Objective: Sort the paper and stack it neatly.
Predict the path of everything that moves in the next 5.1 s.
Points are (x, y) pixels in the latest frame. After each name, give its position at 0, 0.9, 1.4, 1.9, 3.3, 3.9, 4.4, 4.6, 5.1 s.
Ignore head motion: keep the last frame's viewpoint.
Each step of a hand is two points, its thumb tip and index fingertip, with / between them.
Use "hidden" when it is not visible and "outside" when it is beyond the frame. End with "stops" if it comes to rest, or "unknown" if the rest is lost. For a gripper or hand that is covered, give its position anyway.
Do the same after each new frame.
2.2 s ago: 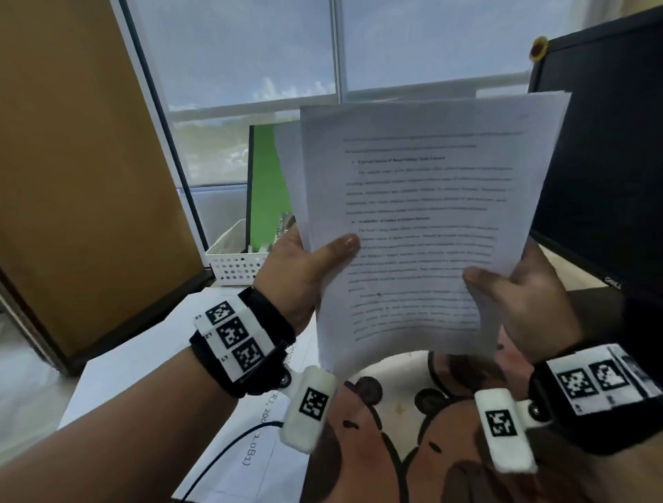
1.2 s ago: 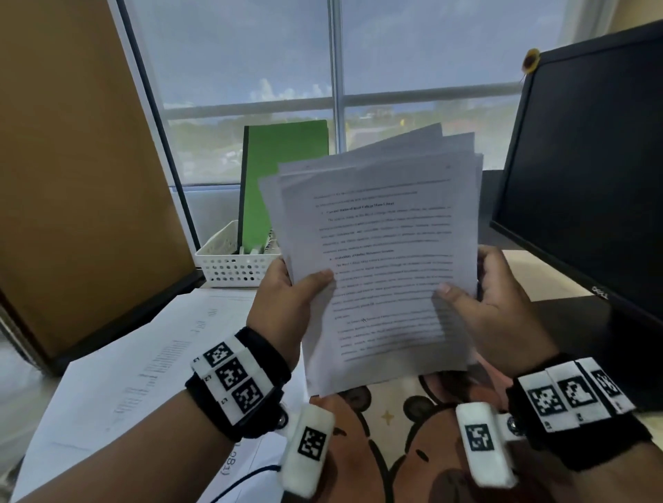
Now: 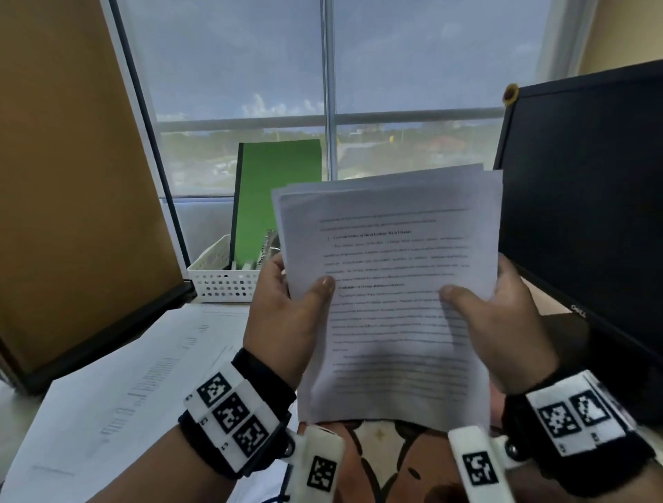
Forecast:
stack of printed pages: (394, 301) (380, 315) (381, 319) (384, 318) (384, 305) (380, 306) (380, 305) (382, 305) (387, 302)
left hand: (329, 279)/(316, 261) (306, 316)/(300, 296) (298, 316)/(300, 299) (308, 342)/(317, 325) (313, 310)/(313, 291) (315, 326)/(304, 301) (309, 325)/(310, 304) (309, 325)/(310, 305) (310, 330)/(313, 310)
right hand: (440, 287)/(449, 257) (458, 234)/(455, 128) (493, 232)/(511, 201) (432, 378)/(428, 353) (444, 317)/(456, 301) (465, 228)/(457, 142) (452, 227)/(453, 133) (458, 215)/(461, 162) (469, 278)/(475, 248)

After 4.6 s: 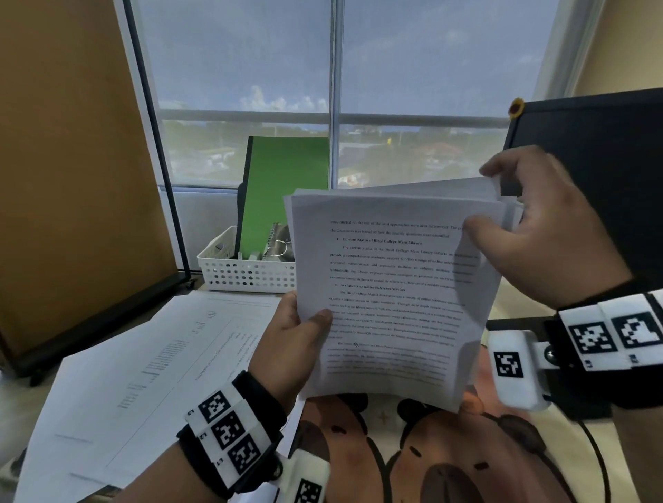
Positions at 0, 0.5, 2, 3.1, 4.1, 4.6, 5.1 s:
stack of printed pages: (396, 296) (398, 294) (448, 279) (416, 289) (422, 293) (406, 290) (387, 285)
left hand: (323, 312)/(325, 293) (323, 317)/(326, 299) (208, 371)/(189, 356) (355, 294)/(354, 268) (271, 333)/(282, 311) unknown
right hand: (472, 216)/(478, 168) (475, 275)/(482, 247) (478, 313)/(473, 282) (453, 315)/(442, 285) (461, 312)/(464, 280) unknown

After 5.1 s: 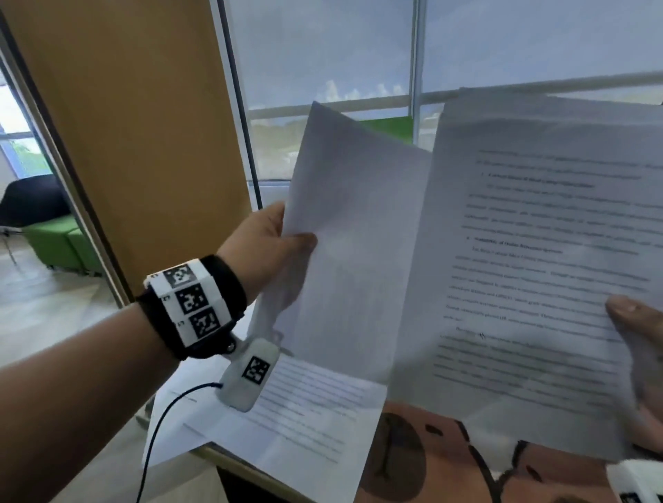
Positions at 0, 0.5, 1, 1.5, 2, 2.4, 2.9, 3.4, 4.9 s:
stack of printed pages: (500, 270) (473, 261) (453, 263) (454, 278) (469, 310) (476, 254) (467, 250) (435, 256) (523, 245)
loose printed sheets: (306, 415) (306, 415) (306, 415) (306, 415) (306, 415) (306, 415) (306, 415) (306, 415) (304, 377)

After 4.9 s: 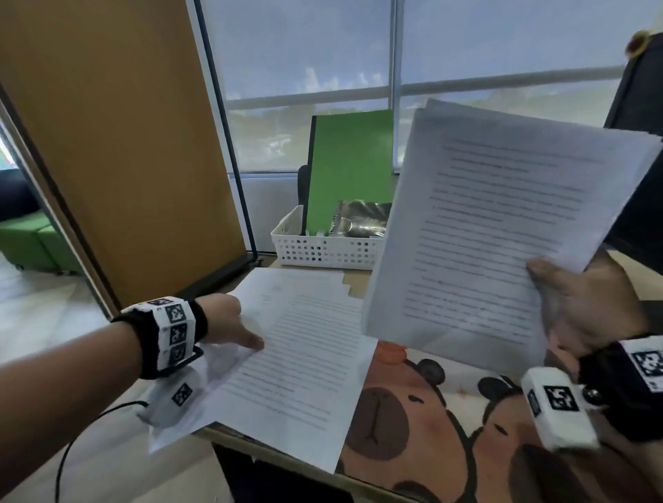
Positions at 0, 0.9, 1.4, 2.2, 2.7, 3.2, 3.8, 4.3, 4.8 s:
stack of printed pages: (492, 233) (521, 232) (514, 241) (478, 268) (454, 253) (459, 214) (430, 268) (428, 268) (436, 273)
loose printed sheets: (295, 363) (268, 329) (279, 337) hidden hidden hidden hidden hidden hidden
left hand: (265, 344)/(234, 333) (226, 290)/(218, 291) (251, 324)/(229, 314) (392, 224)/(394, 233) (388, 261)/(369, 230) (392, 235)/(370, 215) (382, 289)/(352, 254) (373, 297)/(349, 257) (377, 312)/(357, 272)
right hand: (525, 257)/(531, 237) (561, 267)/(556, 238) (565, 267)/(547, 252) (526, 283)/(519, 249) (508, 270)/(512, 238) (507, 230)/(545, 203) (477, 301)/(484, 269) (474, 291)/(486, 256) (490, 296)/(504, 269)

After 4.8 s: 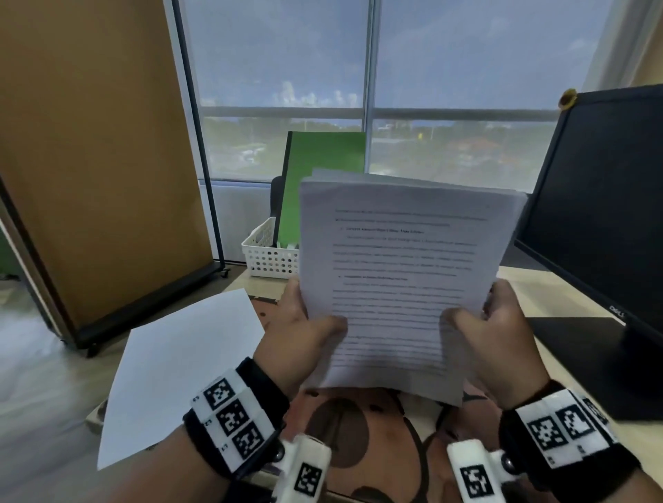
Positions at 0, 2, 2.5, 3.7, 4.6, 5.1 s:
stack of printed pages: (399, 288) (475, 269) (359, 339) (349, 309) (332, 287) (331, 290)
single white sheet printed on one side: (174, 365) (273, 395) hidden hidden hidden hidden
left hand: (344, 324)/(327, 285) (210, 358)/(211, 371) (282, 318)/(311, 320) (277, 335)/(289, 309) (272, 350)/(268, 327) (260, 311)/(249, 279)
right hand: (445, 310)/(457, 286) (529, 295)/(520, 275) (412, 336)/(413, 318) (411, 306)/(408, 265) (383, 334)/(385, 314) (389, 291)/(395, 265)

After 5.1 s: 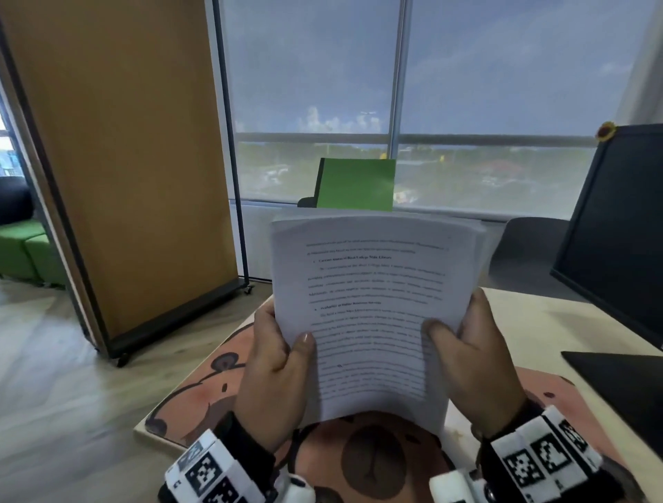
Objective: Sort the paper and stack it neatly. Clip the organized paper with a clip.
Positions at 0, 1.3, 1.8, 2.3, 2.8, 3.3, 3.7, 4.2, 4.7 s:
stack of printed pages: (373, 316) (342, 328) (363, 317) (365, 311) (364, 301) (370, 307) (367, 301) (336, 318) (334, 316)
left hand: (305, 333)/(295, 302) (315, 346)/(301, 317) (320, 326)/(305, 307) (326, 338)/(304, 310) (319, 351)/(314, 322) (309, 356)/(316, 331) (309, 347)/(320, 318) (304, 338)/(317, 322) (302, 337)/(316, 328)
right hand: (429, 319)/(436, 294) (323, 254)/(262, 190) (450, 258)/(443, 258) (428, 309)/(425, 296) (418, 342)/(416, 322) (419, 334)/(417, 317) (419, 317)/(414, 299) (393, 309)/(391, 312) (423, 290)/(419, 286)

